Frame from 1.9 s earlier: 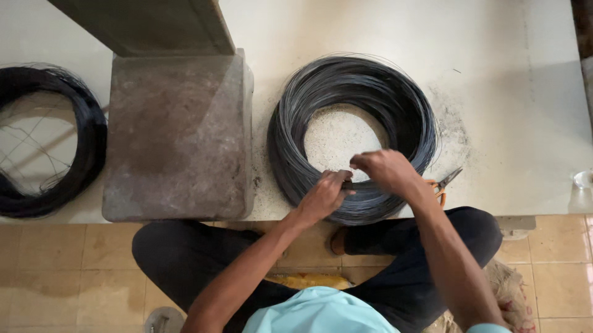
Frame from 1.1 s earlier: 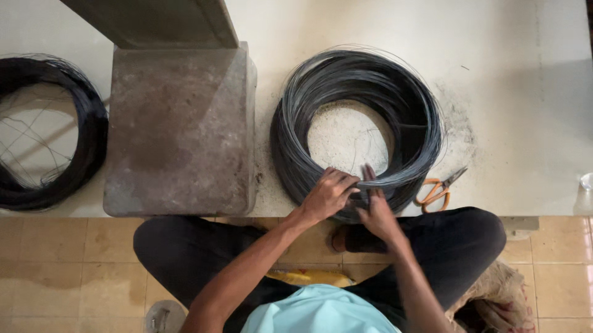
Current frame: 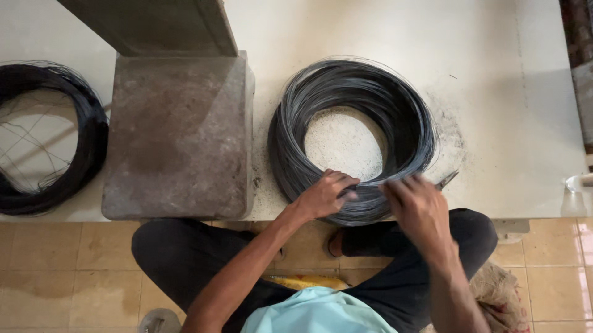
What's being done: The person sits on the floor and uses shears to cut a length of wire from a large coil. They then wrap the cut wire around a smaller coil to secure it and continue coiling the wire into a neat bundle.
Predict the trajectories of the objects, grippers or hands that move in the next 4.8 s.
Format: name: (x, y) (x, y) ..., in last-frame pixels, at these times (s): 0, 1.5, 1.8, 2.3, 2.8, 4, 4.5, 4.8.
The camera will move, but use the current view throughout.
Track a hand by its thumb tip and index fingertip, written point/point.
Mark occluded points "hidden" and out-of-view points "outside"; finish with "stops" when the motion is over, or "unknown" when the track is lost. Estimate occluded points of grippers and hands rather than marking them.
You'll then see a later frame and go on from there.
small coil of black wire: (358, 124) (357, 122) (360, 119) (355, 126) (352, 134) (352, 138) (346, 142) (347, 140)
thin length of tie wire: hidden hidden (344, 132) (353, 148) (358, 132) (353, 113) (345, 91) (345, 93)
left hand: (356, 196)/(359, 183) (358, 186)/(360, 176) (361, 183)/(361, 170) (361, 193)/(360, 184) (355, 200)/(357, 196) (342, 224)/(349, 210) (337, 135)/(336, 100) (335, 107)/(334, 79)
right hand: (384, 189)/(387, 187) (345, 152)/(346, 146) (325, 147)/(331, 152) (350, 160)/(365, 143) (369, 165)/(368, 169) (359, 52)/(348, 56) (342, 69)/(344, 78) (343, 71)/(344, 73)

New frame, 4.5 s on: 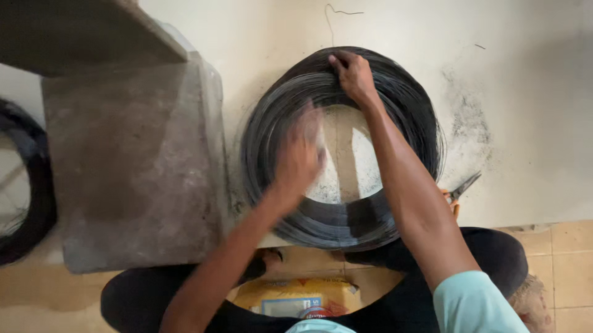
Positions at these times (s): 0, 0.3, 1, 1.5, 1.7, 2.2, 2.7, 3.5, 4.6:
small coil of black wire: (341, 146) (342, 145) (342, 154) (342, 154) (339, 158) (346, 167) (359, 172) (235, 167) (368, 146)
thin length of tie wire: (335, 83) (337, 86) (341, 78) (345, 75) (345, 73) (357, 75) (394, 76) (299, 69) (476, 63)
left hand: (326, 150)/(319, 108) (324, 105)/(319, 72) (316, 79)/(326, 74) (339, 95)/(330, 65) (325, 74)/(335, 50) (313, 126)/(300, 75) (284, 203)/(255, 190) (104, 191)/(75, 159) (261, 126)/(250, 83)
right hand: (330, 56)/(334, 65) (331, 59)/(333, 58) (335, 52)/(334, 54) (341, 47)/(341, 57) (340, 47)/(337, 58) (348, 65)/(355, 69) (393, 80)/(389, 81) (289, 33)/(285, 50) (475, 63)/(474, 68)

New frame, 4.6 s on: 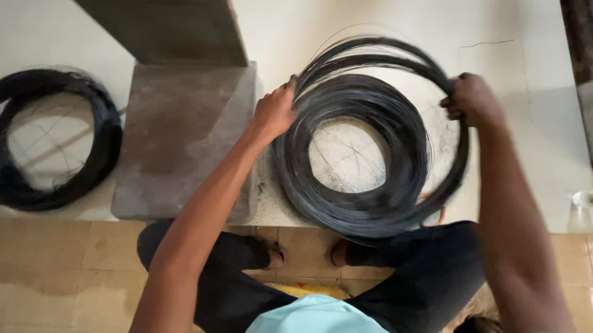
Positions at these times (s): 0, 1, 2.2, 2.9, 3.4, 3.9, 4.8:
small coil of black wire: (372, 137) (377, 138) (378, 139) (369, 111) (264, 118) (202, 156) (205, 166)
thin length of tie wire: (451, 88) (459, 101) hidden hidden (364, 164) (301, 167) (204, 173)
left hand: (297, 106)/(295, 75) (377, 220)/(383, 203) (303, 146)/(300, 155) (285, 158)/(271, 143) (189, 196)/(172, 171) (152, 205)/(141, 202) (201, 178)/(205, 175)
right hand: (450, 88)/(450, 90) (459, 93)/(455, 100) (411, 180)/(418, 181) (415, 185)/(422, 181) (346, 185)/(364, 167) (267, 177)/(282, 160) (256, 200)/(268, 190)

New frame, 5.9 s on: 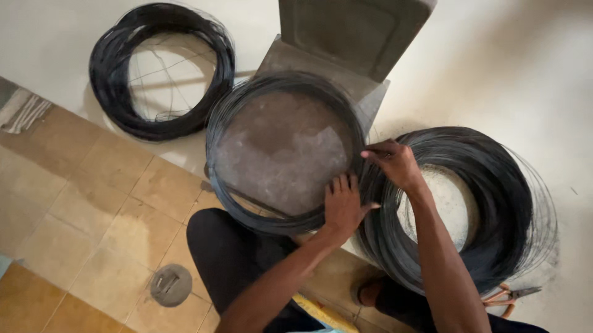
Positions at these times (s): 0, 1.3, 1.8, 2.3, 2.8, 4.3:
small coil of black wire: (285, 153) (297, 165) stops
thin length of tie wire: (357, 153) (352, 186) (343, 183) (326, 175) (315, 174) hidden
left hand: (378, 203)/(351, 175) (376, 203)/(362, 190) (382, 199)/(366, 188) (384, 197)/(369, 191) (390, 187)/(377, 198) (378, 200)/(381, 174)
right hand: (362, 155)/(366, 150) (384, 193)/(384, 191) (393, 188)/(390, 184) (377, 191)/(376, 182) (391, 182)/(376, 177) (379, 177)/(376, 178)

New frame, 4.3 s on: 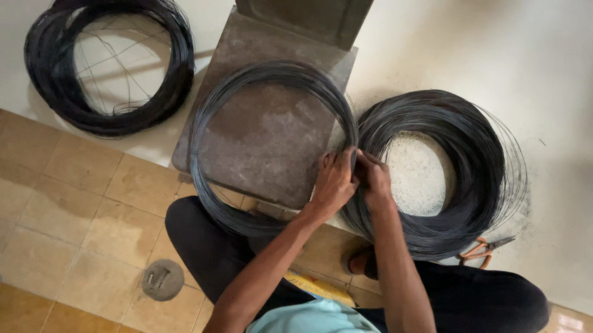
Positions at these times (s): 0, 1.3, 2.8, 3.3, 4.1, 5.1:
left hand: (354, 173)/(354, 146) (338, 150)/(338, 148) (358, 175)/(345, 168) (331, 146)/(330, 139) (343, 183)/(344, 171) (341, 162)/(339, 155)
right hand: (354, 149)/(351, 150) (344, 154)/(342, 157) (362, 168)/(356, 163) (340, 156)/(335, 158) (349, 159)/(347, 153) (341, 169)/(340, 156)

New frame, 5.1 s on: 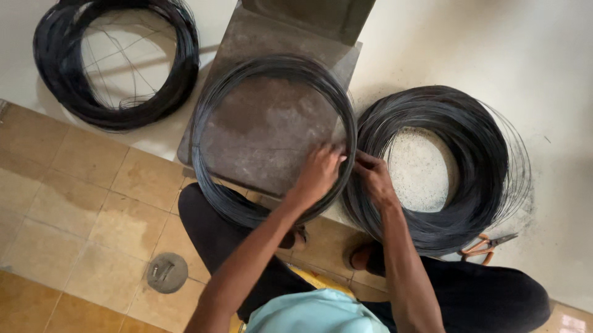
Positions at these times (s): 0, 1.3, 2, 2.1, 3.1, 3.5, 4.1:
left hand: (345, 156)/(342, 150) (340, 161)/(348, 152) (346, 155)/(343, 155) (348, 156)/(347, 152) (344, 161)/(345, 157) (347, 157)/(348, 154) (345, 166)/(344, 165)
right hand: (344, 163)/(343, 150) (353, 158)/(353, 152) (355, 178)/(346, 163) (359, 174)/(360, 156) (356, 154)/(349, 151) (349, 150)/(345, 150) (362, 160)/(354, 151)

